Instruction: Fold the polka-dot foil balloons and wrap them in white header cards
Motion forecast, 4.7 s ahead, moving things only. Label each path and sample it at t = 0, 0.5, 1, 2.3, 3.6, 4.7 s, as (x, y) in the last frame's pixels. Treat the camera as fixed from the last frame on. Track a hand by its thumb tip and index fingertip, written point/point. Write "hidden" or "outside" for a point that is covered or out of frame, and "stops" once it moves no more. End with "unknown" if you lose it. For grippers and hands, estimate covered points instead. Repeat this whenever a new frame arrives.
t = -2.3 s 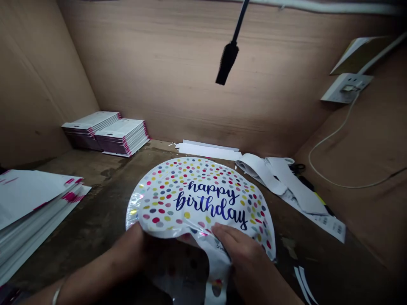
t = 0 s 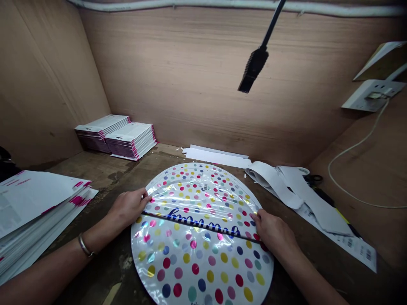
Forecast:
polka-dot happy birthday foil balloon: (202, 202) (195, 208) (196, 207) (217, 233) (200, 209) (206, 218)
left hand: (149, 196)/(145, 200) (205, 257)/(211, 228) (202, 256)/(209, 230) unknown
right hand: (254, 214)/(256, 223) (238, 228)/(238, 218) (260, 250)/(256, 225) outside/(216, 269) (231, 219)/(235, 226) (240, 218)/(242, 208)

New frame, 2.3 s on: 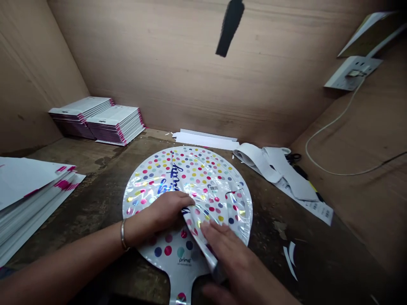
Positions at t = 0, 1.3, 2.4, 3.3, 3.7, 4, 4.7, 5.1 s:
polka-dot happy birthday foil balloon: (203, 203) (190, 186) (195, 193) (185, 195) (184, 195) (185, 194) (197, 184) (186, 218)
right hand: (214, 276)/(201, 231) (218, 193)/(221, 199) (225, 191)/(228, 183) (194, 203)/(193, 188) (192, 204)/(193, 187) (193, 204)/(194, 187) (226, 183)/(221, 177) (225, 236)/(211, 229)

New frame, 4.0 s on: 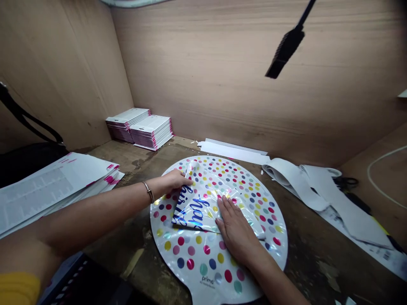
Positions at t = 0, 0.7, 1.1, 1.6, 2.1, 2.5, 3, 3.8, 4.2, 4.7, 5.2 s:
polka-dot happy birthday foil balloon: (209, 205) (226, 198) (210, 232) (216, 213) (214, 212) (222, 216) (225, 218) (217, 235) (208, 247) (211, 246) (216, 214)
left hand: (196, 182)/(189, 181) (201, 194)/(206, 191) (180, 226)/(189, 228) (189, 205)/(187, 203) (192, 200)/(197, 192) (217, 218)/(219, 198) (216, 218)/(218, 198) (201, 228)/(209, 227) (193, 239)/(203, 237) (190, 237)/(198, 237) (193, 221)/(191, 226)
right hand: (217, 217)/(218, 199) (259, 203)/(252, 194) (253, 263)/(236, 250) (245, 228)/(245, 237) (243, 228)/(245, 234) (238, 223)/(236, 209) (242, 210)/(242, 200) (228, 222)/(226, 216) (228, 281)/(213, 237) (231, 255)/(217, 236) (229, 234)/(227, 241)

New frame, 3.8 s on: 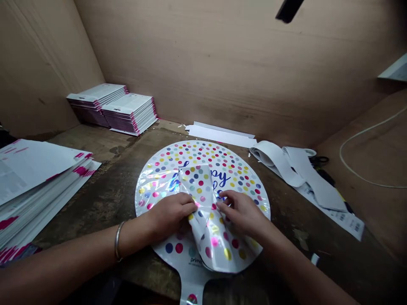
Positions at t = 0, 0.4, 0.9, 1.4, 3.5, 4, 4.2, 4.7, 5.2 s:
polka-dot happy birthday foil balloon: (207, 219) (198, 231) (201, 229) (205, 199) hidden hidden hidden (257, 215) (216, 216)
white header card sleeve: (33, 166) (33, 166) (33, 166) (33, 166) outside outside (177, 209) (211, 218) (196, 217)
left hand: (191, 214)/(199, 212) (183, 225)/(193, 222) (180, 224)/(188, 223) (182, 208)/(180, 213) (61, 181)/(53, 166) (23, 186)/(52, 161) (173, 224)/(184, 205) (198, 251)/(211, 198) (197, 254)/(209, 193)
right hand: (217, 206)/(215, 199) (218, 259)/(203, 221) (220, 235)/(207, 219) (218, 217)/(217, 223) unknown

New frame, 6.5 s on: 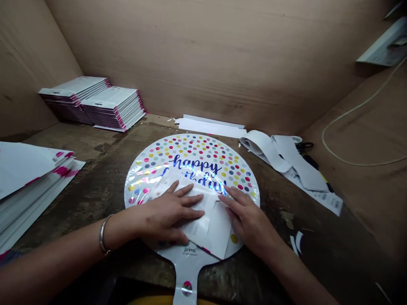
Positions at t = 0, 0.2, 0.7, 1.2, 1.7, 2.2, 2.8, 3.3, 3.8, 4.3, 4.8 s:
white header card sleeve: (196, 213) (194, 211) (201, 206) (200, 203) (199, 203) (199, 202) (199, 202) (198, 203) (198, 205) (193, 201) (195, 193)
thin white adhesive backing strip: hidden hidden hidden hidden hidden hidden hidden hidden (257, 272) (302, 249) (302, 249)
left hand: (184, 241)/(207, 213) (187, 234)/(203, 212) (185, 230)/(193, 211) (184, 226)/(193, 209) (185, 225)/(192, 208) (185, 226)/(193, 208) (185, 225)/(193, 208) (185, 225)/(192, 207) (180, 224)/(189, 208) (179, 242)/(189, 206) (187, 226)/(189, 227)
right hand: (226, 211)/(216, 203) (220, 227)/(211, 214) (206, 219)/(204, 223) (197, 221)/(190, 220) (198, 223)/(190, 222) (201, 225)/(195, 229) (193, 218)/(192, 224) (206, 216)/(207, 222) (238, 253)/(234, 255) (202, 243)/(201, 212) (211, 229)/(203, 223)

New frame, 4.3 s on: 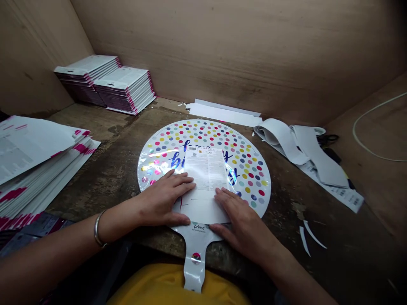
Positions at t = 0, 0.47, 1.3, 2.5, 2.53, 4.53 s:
white header card sleeve: (203, 185) (206, 176) (213, 172) (208, 169) (209, 170) hidden
left hand: (189, 220)/(199, 188) (197, 206)/(199, 208) (199, 194)/(184, 159) (207, 192)/(203, 182) (208, 192)/(203, 182) (171, 135)/(172, 129)
right hand: (210, 223)/(211, 195) (220, 211)/(212, 205) (228, 186)/(230, 188) (237, 205)/(239, 188) (236, 206)/(238, 189) (210, 190)/(202, 189)

